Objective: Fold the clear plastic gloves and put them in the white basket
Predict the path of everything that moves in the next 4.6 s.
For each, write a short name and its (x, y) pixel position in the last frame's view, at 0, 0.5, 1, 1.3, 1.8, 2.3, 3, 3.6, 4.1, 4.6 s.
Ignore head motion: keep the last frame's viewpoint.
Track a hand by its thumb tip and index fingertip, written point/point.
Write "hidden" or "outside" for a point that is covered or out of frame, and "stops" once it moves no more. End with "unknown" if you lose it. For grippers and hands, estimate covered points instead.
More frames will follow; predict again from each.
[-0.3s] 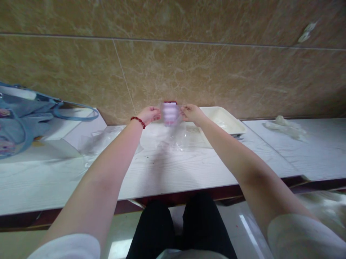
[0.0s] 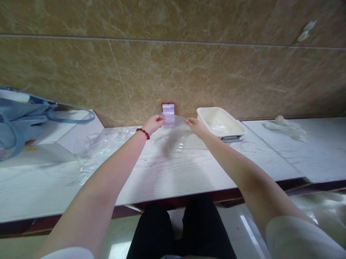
clear plastic glove: (174, 133) (180, 134) (177, 135) (181, 133) (173, 117) (175, 144) (172, 155) (167, 156) (168, 151) (165, 150)
left hand: (166, 122)/(165, 121) (173, 129)/(173, 130) (175, 135)/(176, 135) (171, 126)/(172, 126) (160, 103)/(161, 103) (160, 158)/(163, 155) (156, 175)/(161, 169) (143, 161)/(144, 155) (147, 152)/(146, 152) (154, 145)/(153, 144)
right hand: (186, 121)/(184, 123) (190, 124)/(187, 125) (190, 126)/(189, 126) (190, 120)/(188, 121) (187, 102)/(184, 104) (186, 155)/(183, 155) (187, 173)/(183, 170) (188, 177)/(184, 173) (175, 164)/(171, 163) (164, 151)/(159, 143)

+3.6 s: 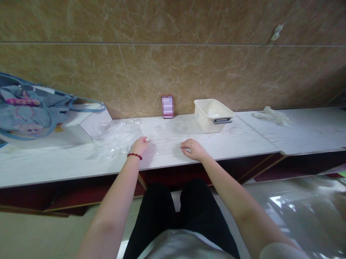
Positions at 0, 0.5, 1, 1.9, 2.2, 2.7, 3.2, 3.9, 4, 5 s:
clear plastic glove: (167, 137) (167, 134) (165, 133) (168, 136) (168, 137) (171, 136) (171, 136) (174, 135) (175, 135) (178, 136)
left hand: (147, 143)/(147, 138) (149, 136)/(149, 137) (156, 128)/(155, 128) (159, 141)/(160, 138) (159, 143)/(160, 138) (158, 140)/(157, 136) (158, 139)/(158, 138) (168, 129)/(168, 128) (172, 130)/(171, 128) (175, 132)/(174, 131)
right hand: (183, 150)/(180, 149) (173, 142)/(170, 141) (164, 134)/(159, 128) (166, 137)/(165, 132) (168, 136)/(166, 131) (187, 125)/(189, 125) (185, 126)/(185, 126) (180, 123)/(180, 127) (181, 122)/(180, 127) (183, 134)/(180, 130)

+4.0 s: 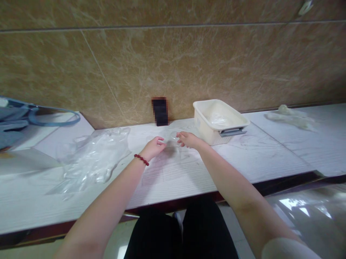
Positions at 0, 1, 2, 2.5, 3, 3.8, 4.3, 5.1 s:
clear plastic glove: (170, 150) (174, 151) (169, 148) (169, 148) (168, 151) (165, 154) (164, 150) (163, 140)
left hand: (166, 144)/(164, 140) (170, 145)/(170, 142) (159, 121)/(156, 112) (157, 122)/(152, 114) (154, 161)/(156, 152) (148, 181)/(151, 180) (150, 164)/(150, 158) (151, 136)/(150, 138)
right hand: (177, 133)/(176, 138) (181, 147)/(176, 142) (180, 145)/(175, 145) (180, 145)/(175, 144) (181, 149)/(176, 143) (179, 157)/(177, 151) (181, 161)/(179, 161) (176, 138)/(176, 142)

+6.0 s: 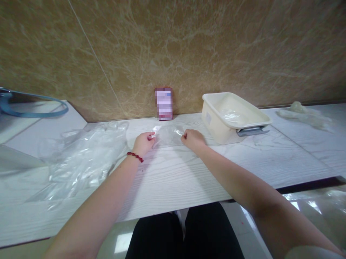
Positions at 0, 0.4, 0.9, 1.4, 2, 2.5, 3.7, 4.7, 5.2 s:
clear plastic glove: (169, 135) (167, 135) (167, 135) (167, 135) (167, 135) (166, 133) (168, 134) (176, 135) (175, 135)
left hand: (155, 138)/(155, 134) (147, 137)/(147, 131) (146, 132)/(142, 128) (152, 132)/(151, 127) (152, 134)/(153, 134) (150, 132)/(150, 134) (154, 131)/(153, 131) (165, 131)/(166, 127) (170, 134)/(170, 127)
right hand: (183, 136)/(185, 137) (183, 132)/(186, 132) (185, 135)/(183, 131) (182, 135)/(182, 130) (182, 135)/(179, 131) (182, 135)/(177, 129) (181, 135)/(180, 131) (189, 124)/(186, 121) (180, 125)/(179, 121)

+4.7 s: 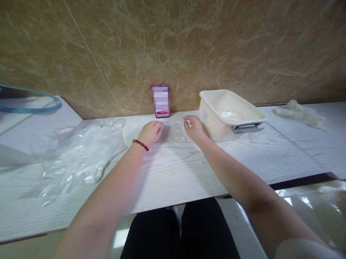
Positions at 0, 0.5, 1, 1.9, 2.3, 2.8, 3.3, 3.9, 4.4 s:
clear plastic glove: (173, 132) (172, 132) (170, 132) (164, 131) (164, 132) (168, 133) (172, 134) stops
left hand: (162, 128)/(163, 124) (166, 131)/(167, 124) (166, 134)/(167, 126) (153, 130)/(147, 124) (134, 123)/(135, 119) (167, 144)/(169, 141) (168, 142)/(168, 142) (170, 141)/(170, 138) (171, 143)/(171, 143)
right hand: (185, 121)/(183, 118) (177, 122)/(176, 118) (167, 133)/(165, 124) (171, 132)/(177, 124) (184, 137)/(181, 134) (179, 144)/(175, 137) (183, 142)/(179, 137) (182, 142)/(176, 136) (183, 141)/(181, 142)

